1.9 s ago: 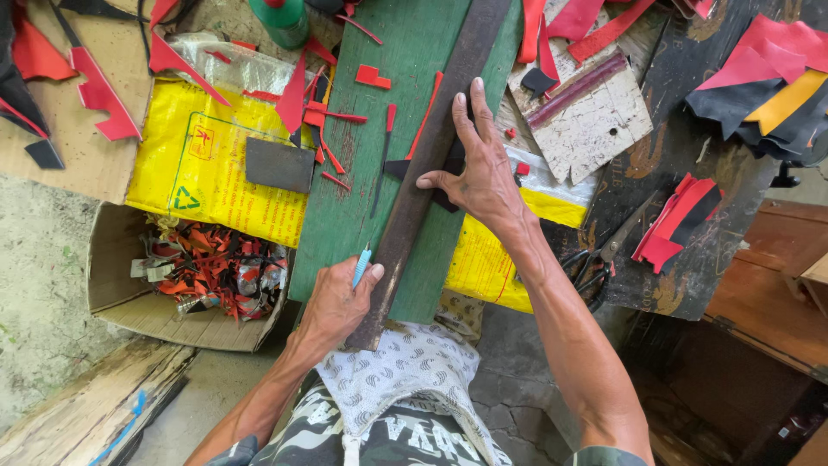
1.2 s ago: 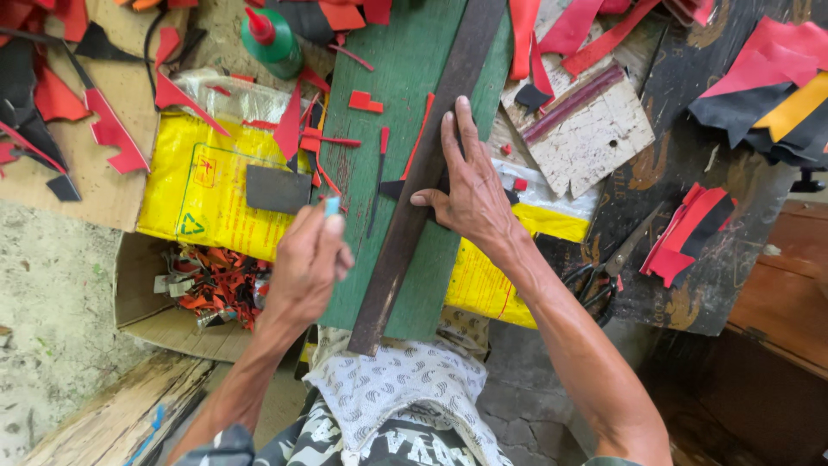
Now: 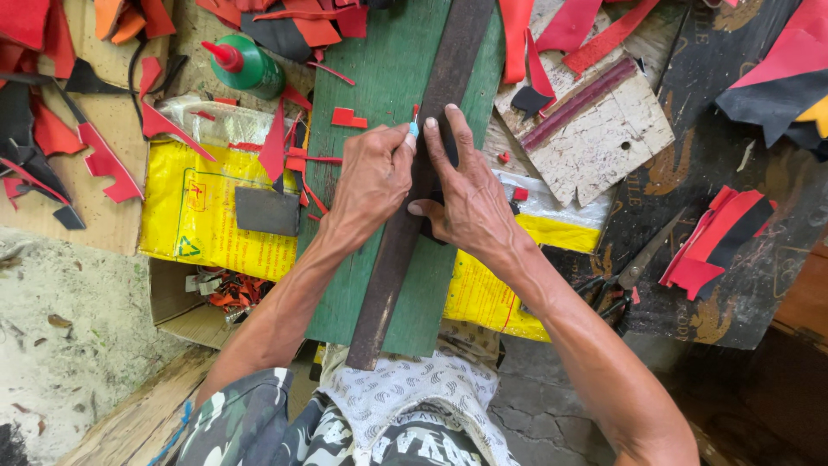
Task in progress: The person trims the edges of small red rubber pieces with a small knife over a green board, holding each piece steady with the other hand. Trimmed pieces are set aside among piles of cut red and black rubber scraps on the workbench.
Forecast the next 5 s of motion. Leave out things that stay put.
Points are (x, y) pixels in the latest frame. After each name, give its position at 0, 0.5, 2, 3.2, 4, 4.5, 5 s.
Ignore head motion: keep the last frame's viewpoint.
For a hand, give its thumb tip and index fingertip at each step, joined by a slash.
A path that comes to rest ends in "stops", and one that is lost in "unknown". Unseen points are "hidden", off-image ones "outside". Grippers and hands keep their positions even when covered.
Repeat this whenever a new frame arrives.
small light-blue knife: (413, 131) (412, 138) (381, 245) (413, 132) (401, 179) (391, 219) (382, 209)
left hand: (411, 138)/(413, 134) (410, 143)/(408, 145) (381, 253)/(383, 244) (412, 137)/(409, 143) (399, 189)/(396, 192) (388, 232)/(393, 227) (379, 222)/(383, 199)

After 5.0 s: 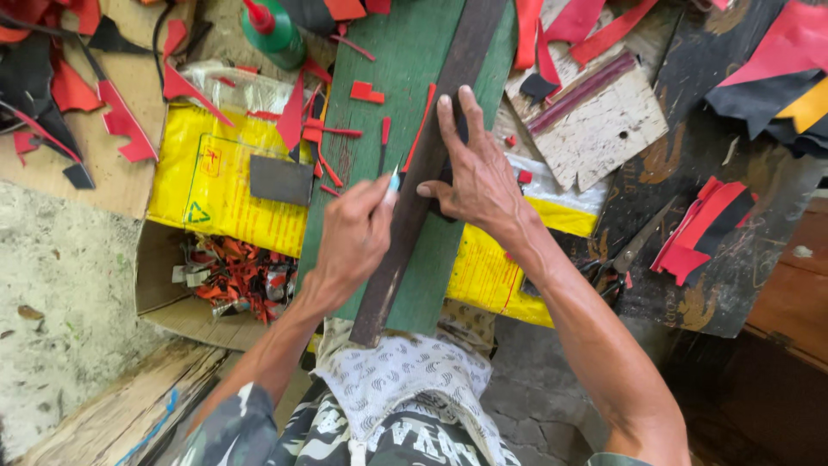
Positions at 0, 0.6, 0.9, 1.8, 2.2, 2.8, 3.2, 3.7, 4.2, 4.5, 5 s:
small light-blue knife: (392, 185) (425, 113) (426, 114) (414, 149) (405, 175) (385, 219) (426, 111) (424, 112) (416, 139) (407, 165) (364, 202)
left hand: (389, 197)/(393, 177) (424, 119)/(424, 115) (424, 119)/(420, 125) (411, 156)/(411, 160) (401, 189)/(402, 185) (385, 225)/(388, 208) (428, 116)/(434, 107) (425, 117)/(418, 127) (413, 147)/(408, 155) (405, 177)/(399, 185) (379, 204)/(371, 187)
right hand: (423, 197)/(446, 95) (423, 200)/(444, 102) (423, 199)/(444, 102) (426, 200)/(444, 100) (423, 196)/(447, 97) (425, 190)/(448, 93) (426, 196)/(445, 98) (422, 199)/(443, 101) (426, 196)/(444, 99) (422, 193)/(446, 98) (423, 181)/(441, 75)

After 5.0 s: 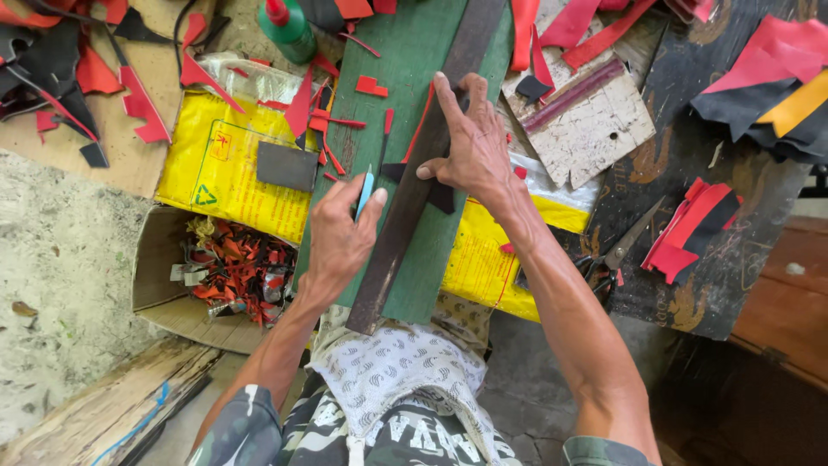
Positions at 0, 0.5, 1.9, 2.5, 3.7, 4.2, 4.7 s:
small light-blue knife: (365, 193) (380, 184) (327, 236) (339, 240) (345, 245) (323, 266) (324, 268)
long dark metal ruler: (430, 146) (430, 148) (439, 76) (435, 90) (441, 96) (423, 107) (416, 126)
red and black rubber piece: (440, 162) (446, 165) (731, 120) (754, 72) stops
red and black rubber piece with orange tip: hidden hidden hidden hidden (512, 68) (452, 143) (473, 169)
left hand: (379, 195)/(371, 179) (390, 193)/(378, 170) (348, 242)/(332, 224) (363, 254)/(333, 233) (368, 260)/(343, 234) (349, 277)/(317, 259) (348, 282)/(319, 264)
right hand: (422, 177)/(441, 76) (421, 175)/(453, 97) (760, 194)/(786, 205) (568, 47)/(577, 35) outside (457, 189)/(493, 155) (483, 204)/(484, 197)

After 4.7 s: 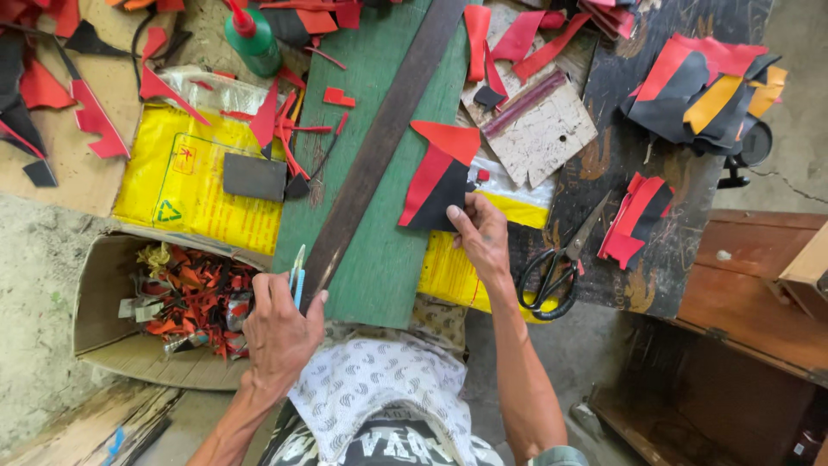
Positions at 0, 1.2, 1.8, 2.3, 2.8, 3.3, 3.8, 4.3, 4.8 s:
small light-blue knife: (298, 281) (314, 304) (313, 299) (297, 296) (320, 301) stops
long dark metal ruler: (383, 136) (404, 162) (400, 164) stops
red and black rubber piece with orange tip: (439, 176) (416, 147) stops
left hand: (323, 294)/(292, 278) (337, 303)/(334, 307) (335, 299)/(331, 305) (321, 299)/(320, 310) (339, 301)/(333, 311) (349, 304)/(341, 311) (349, 305)/(343, 315) (349, 301)/(340, 319) (348, 302)/(336, 320)
right hand: (451, 208)/(451, 202) (426, 181)/(443, 144) (427, 181)/(440, 143) (429, 182)/(441, 142) (417, 153)/(424, 118) (421, 156)/(417, 120) (421, 155)/(417, 117) (407, 195)/(415, 113) (404, 210)/(414, 114)

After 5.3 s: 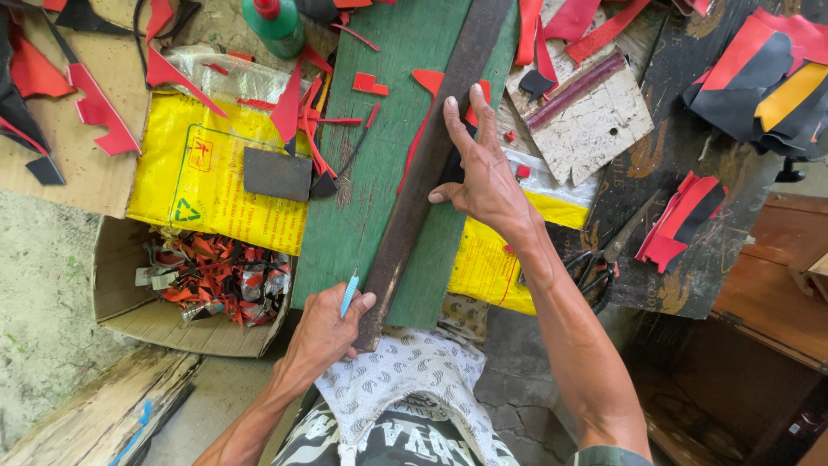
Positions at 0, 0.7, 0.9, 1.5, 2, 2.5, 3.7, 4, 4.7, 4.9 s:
small light-blue knife: (348, 295) (304, 239) (369, 164) (248, 208) (286, 230) (416, 122) (420, 123) (413, 148) (391, 208) (383, 231)
long dark metal ruler: (430, 157) (430, 145) (429, 142) (437, 143) (432, 144) (432, 138) (429, 146) (427, 148) (425, 151) (428, 155)
left hand: (372, 297)/(359, 313) (322, 239)/(314, 221) (375, 176)/(381, 153) (263, 215)/(280, 239) (275, 237)/(274, 228) (412, 136)/(418, 122) (419, 128)/(415, 138) (410, 155)/(409, 157) (390, 216)/(391, 209) (381, 241)/(384, 234)
right hand: (431, 206)/(449, 99) (415, 198)/(449, 99) (420, 192)/(447, 98) (423, 187)/(448, 96) (422, 189)/(450, 101) stops

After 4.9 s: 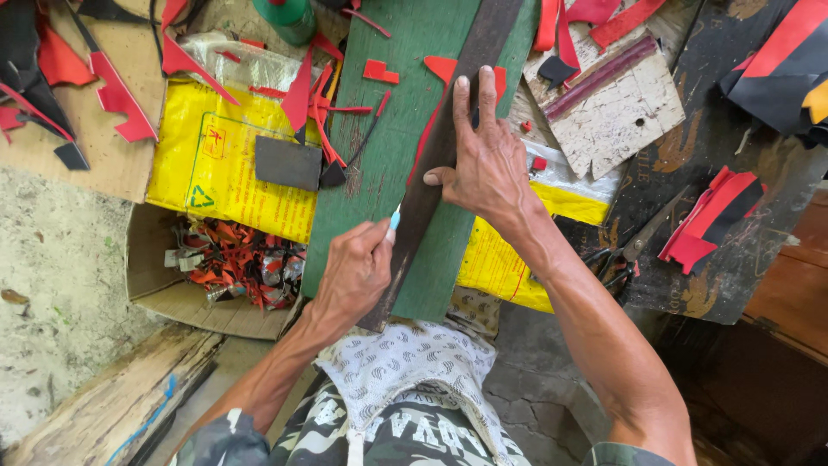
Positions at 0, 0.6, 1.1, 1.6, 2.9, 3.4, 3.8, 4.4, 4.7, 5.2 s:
small light-blue knife: (393, 221) (442, 90) (441, 87) (443, 89) (402, 201) (395, 184) (441, 90) (443, 88) (440, 97) (427, 129)
long dark metal ruler: (441, 145) (447, 127) (447, 131) (447, 132) (440, 142) (444, 133) (448, 125) (448, 126) (446, 129) (443, 131)
left hand: (391, 231)/(394, 225) (439, 95)/(444, 80) (436, 94)/(439, 77) (438, 93)/(439, 88) (397, 216)/(404, 188) (388, 200)/(394, 173) (436, 100)/(440, 81) (439, 94)/(441, 88) (434, 107)/(437, 90) (422, 145)/(426, 130)

